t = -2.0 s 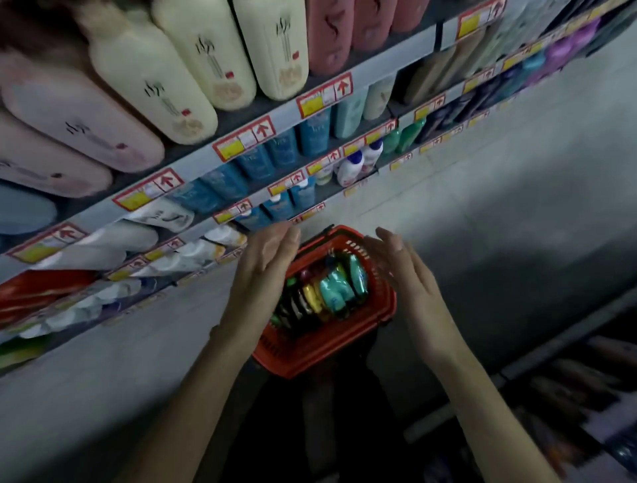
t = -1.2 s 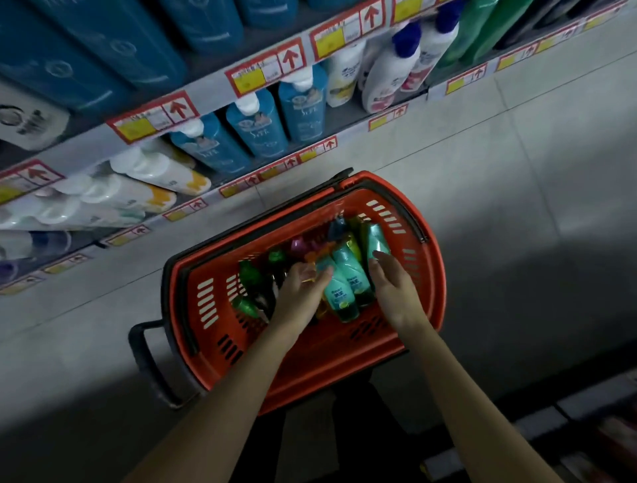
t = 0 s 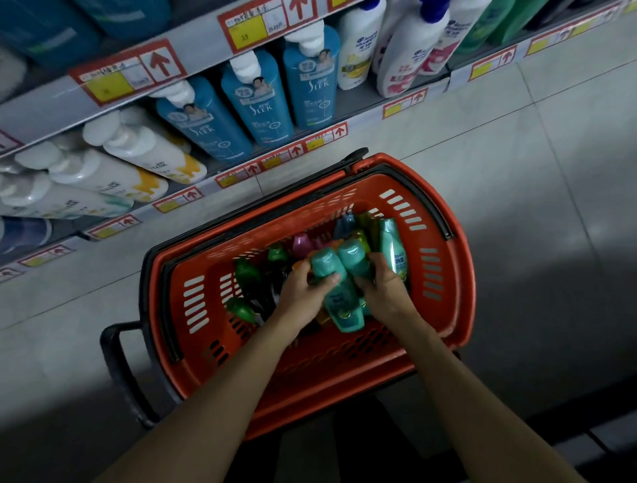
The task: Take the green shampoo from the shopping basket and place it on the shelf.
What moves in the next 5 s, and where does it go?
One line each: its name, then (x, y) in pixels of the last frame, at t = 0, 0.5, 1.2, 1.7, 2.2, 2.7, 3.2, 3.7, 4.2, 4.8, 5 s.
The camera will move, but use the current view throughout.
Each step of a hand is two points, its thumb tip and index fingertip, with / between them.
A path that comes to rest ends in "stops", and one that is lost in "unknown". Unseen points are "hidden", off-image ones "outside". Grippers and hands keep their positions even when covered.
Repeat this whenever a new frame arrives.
teal green shampoo bottle: (336, 290) (304, 306) hidden hidden hidden hidden hidden hidden hidden hidden hidden
teal green shampoo bottle: (356, 267) (363, 278) hidden hidden hidden hidden hidden hidden hidden hidden hidden
left hand: (338, 273)/(330, 260) (305, 259)/(308, 252) unknown
right hand: (361, 278)/(365, 257) (374, 271)/(374, 240) unknown

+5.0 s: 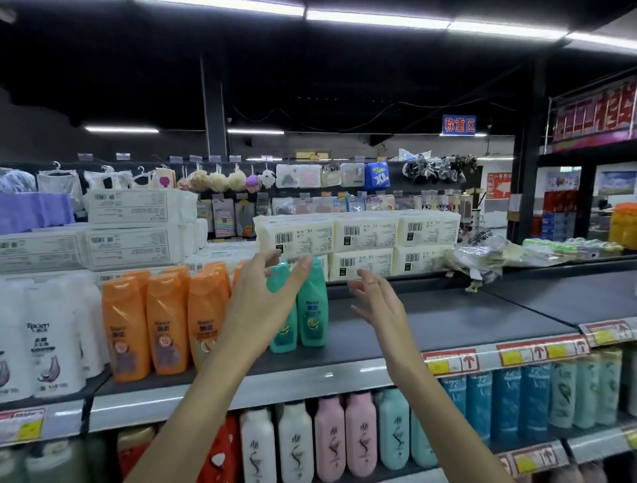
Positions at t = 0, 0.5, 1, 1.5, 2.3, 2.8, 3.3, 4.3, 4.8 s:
left hand: (309, 257)/(284, 244) (329, 294)/(321, 293) (462, 391)/(448, 374) (556, 466)/(535, 449) unknown
right hand: (365, 273)/(355, 268) (482, 318)/(442, 314) (614, 406)/(551, 409) outside outside outside outside outside outside

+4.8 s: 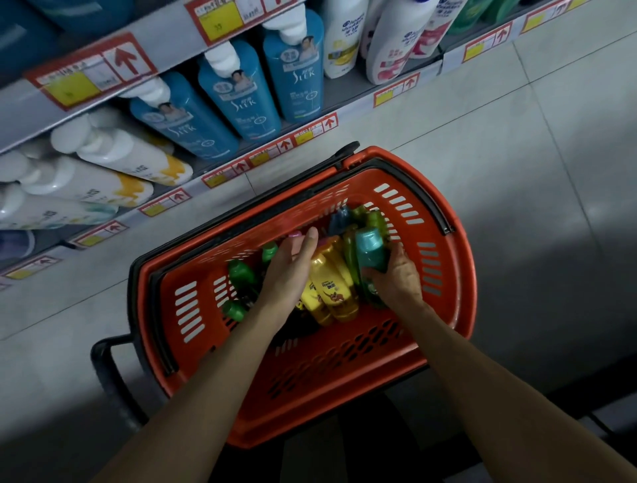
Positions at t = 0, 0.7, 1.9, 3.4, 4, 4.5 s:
left hand: (314, 227)/(312, 231) (206, 201)/(261, 207) unknown
right hand: (366, 269)/(388, 245) (372, 258)/(376, 204) unknown

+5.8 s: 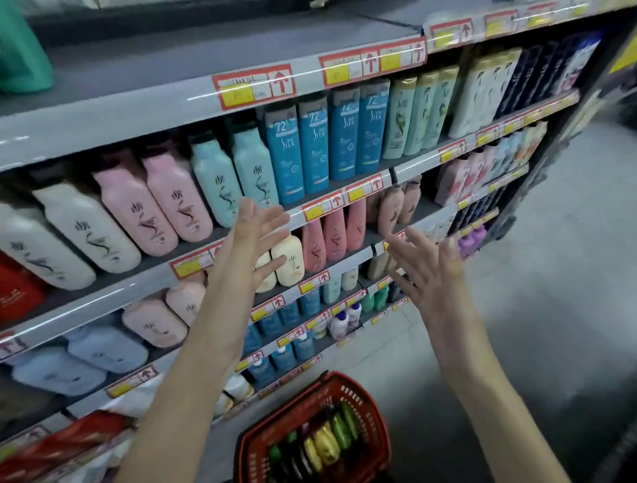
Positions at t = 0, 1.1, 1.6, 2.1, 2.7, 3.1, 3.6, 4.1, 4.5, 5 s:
lime green shampoo bottle: (340, 431) (340, 431) (340, 431) (340, 431) (340, 431) (340, 431) (340, 431) (339, 420) (338, 423) (326, 416)

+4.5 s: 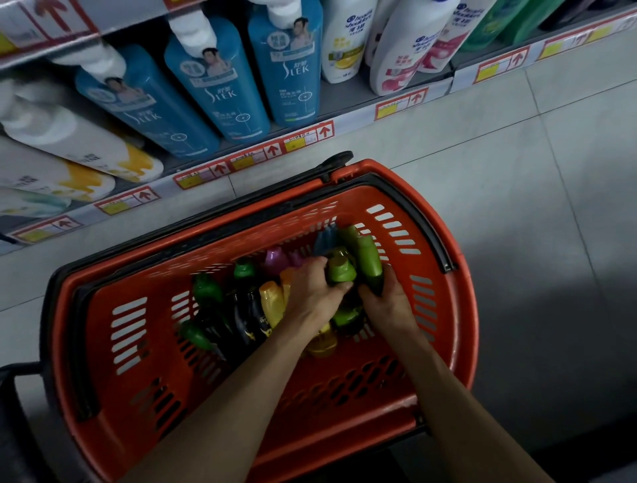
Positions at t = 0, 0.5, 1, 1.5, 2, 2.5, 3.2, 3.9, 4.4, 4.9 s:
lime green shampoo bottle: (341, 273) (320, 349) hidden hidden hidden hidden hidden hidden hidden hidden
lime green shampoo bottle: (368, 263) (405, 326) hidden hidden hidden hidden hidden hidden hidden hidden
left hand: (351, 280)/(341, 269) (343, 273)/(354, 254) unknown
right hand: (359, 285)/(370, 262) (459, 274)/(367, 270) unknown

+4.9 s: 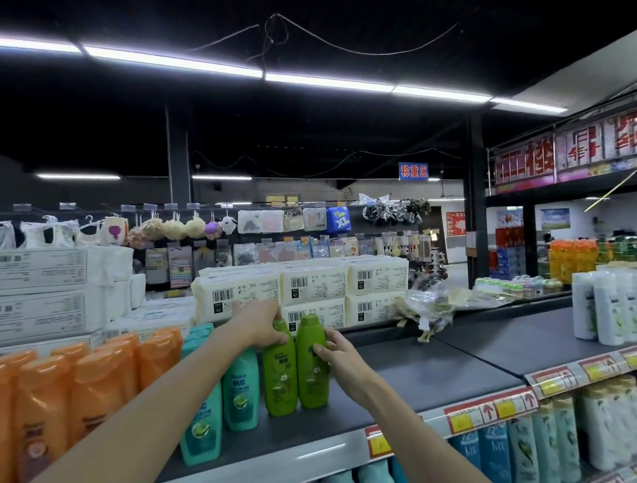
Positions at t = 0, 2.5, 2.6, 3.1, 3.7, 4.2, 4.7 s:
right hand: (313, 347)/(310, 335) outside outside outside outside outside outside

